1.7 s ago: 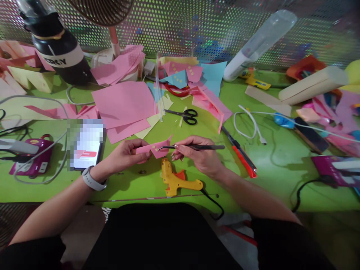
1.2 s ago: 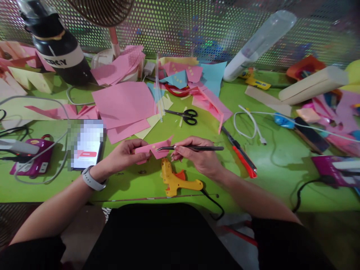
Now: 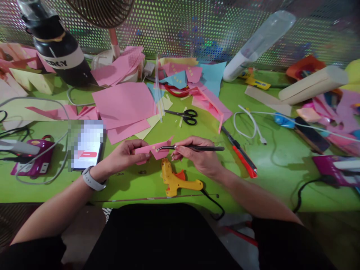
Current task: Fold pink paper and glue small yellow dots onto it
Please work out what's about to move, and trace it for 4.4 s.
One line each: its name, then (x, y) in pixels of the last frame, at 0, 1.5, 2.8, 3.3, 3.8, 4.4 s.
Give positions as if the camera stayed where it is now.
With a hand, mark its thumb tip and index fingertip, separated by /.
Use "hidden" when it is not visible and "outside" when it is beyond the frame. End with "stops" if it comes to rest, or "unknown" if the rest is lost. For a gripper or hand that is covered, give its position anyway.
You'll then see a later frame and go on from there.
folded pink paper: (156, 149) (162, 162) (164, 154) (161, 148) (158, 151) (159, 155)
metal tweezers: (191, 149) (189, 153) (192, 146) (200, 155) (195, 152) (192, 154)
left hand: (152, 156)/(151, 155) (164, 167)/(155, 166) (163, 160)/(165, 139) (159, 153)/(159, 133) (158, 155)/(158, 131) (157, 159)/(158, 132)
right hand: (175, 149)/(176, 148) (170, 162)/(167, 155) (173, 153)/(171, 147) (186, 153)/(177, 148) (180, 153)/(182, 149) (177, 157)/(179, 149)

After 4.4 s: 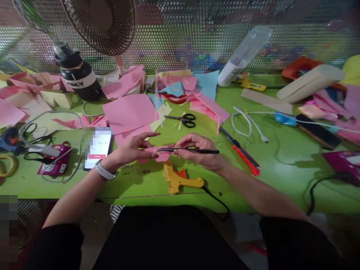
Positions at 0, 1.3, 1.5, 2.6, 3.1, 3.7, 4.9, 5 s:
folded pink paper: (160, 154) (160, 160) (160, 159) (145, 140) (147, 144) (143, 136) (147, 148) (148, 149)
metal tweezers: (188, 151) (187, 148) (187, 149) (186, 142) (190, 141) (183, 139) stops
yellow hot glue gun: (177, 179) (177, 179) (177, 179) (177, 179) (177, 179) (175, 178) (178, 155) (178, 155)
left hand: (157, 156)/(159, 134) (159, 162)/(163, 140) (159, 162)/(163, 141) (147, 140)/(149, 131) (148, 147)/(149, 134) (138, 139)/(143, 134) (146, 153)/(144, 155) (147, 154)/(145, 155)
right hand: (175, 153)/(177, 147) (176, 154)/(176, 147) (175, 155)/(175, 147) (177, 143)/(173, 141) (178, 143)/(175, 141) (190, 187)/(182, 179) (171, 167)/(173, 164) (170, 170)/(172, 164)

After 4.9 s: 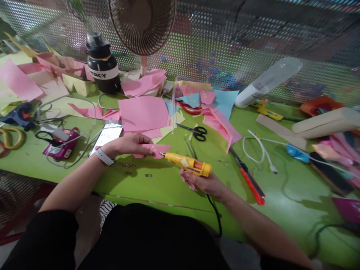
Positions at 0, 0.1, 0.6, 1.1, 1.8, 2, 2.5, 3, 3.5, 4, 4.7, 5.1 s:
folded pink paper: (157, 151) (157, 151) (157, 152) (157, 150) (157, 151) (158, 151) (157, 151) (158, 151) (160, 138) (161, 138) (166, 143) (173, 151)
metal tweezers: (191, 148) (191, 148) (191, 148) (191, 148) (191, 148) (191, 148) (191, 148) (191, 148) (191, 148) (191, 148) (191, 139) (221, 152)
yellow hot glue gun: (188, 164) (188, 165) (187, 164) (186, 164) (185, 165) (186, 165) (185, 166) (187, 165) (213, 155) (218, 165) (221, 176) (223, 183)
left hand: (155, 155)/(152, 156) (156, 156)/(152, 157) (156, 156)/(153, 158) (157, 157)/(153, 157) (158, 156)/(154, 158) (158, 157)/(154, 158) (159, 157)/(155, 158) (159, 157)/(153, 158) (159, 146)/(154, 146) (162, 143)/(158, 143) (166, 151)/(160, 149) (169, 157)/(168, 154)
right hand: (179, 176)/(180, 172) (178, 178)/(179, 173) (178, 175)/(177, 170) (177, 176)/(175, 170) (176, 178)/(175, 171) (176, 178)/(175, 172) (175, 178)/(178, 175) (178, 175)/(181, 174) (201, 164)/(209, 162) (218, 169)/(219, 158) (198, 150)/(197, 144) (221, 160)/(219, 152)

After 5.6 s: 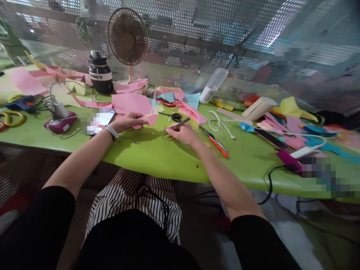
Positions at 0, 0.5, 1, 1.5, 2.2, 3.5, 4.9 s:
metal tweezers: (178, 126) (173, 128) (171, 131) (171, 130) (171, 130) (157, 146) (154, 147)
right hand: (164, 128)/(166, 132) (160, 128)/(160, 129) (157, 131)/(157, 132) (156, 131)/(156, 132) (157, 132)/(158, 133) (144, 147)/(140, 142) (140, 148)/(137, 146)

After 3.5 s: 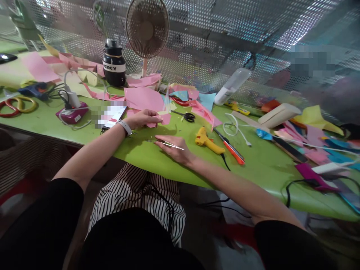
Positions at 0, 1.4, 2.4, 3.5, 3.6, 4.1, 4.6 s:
folded pink paper: (164, 119) (163, 120) (163, 119) (172, 124) stops
metal tweezers: (169, 145) (165, 145) (182, 132) (189, 153) (188, 153) stops
left hand: (162, 122)/(161, 123) (162, 123)/(160, 124) (162, 123)/(161, 124) (169, 128)/(167, 130) (170, 128)/(167, 130) (171, 129)/(166, 131) (172, 130)/(169, 132)
right hand: (157, 144)/(152, 139) (153, 146)/(149, 142) (168, 132)/(163, 131) (176, 140)/(173, 135) stops

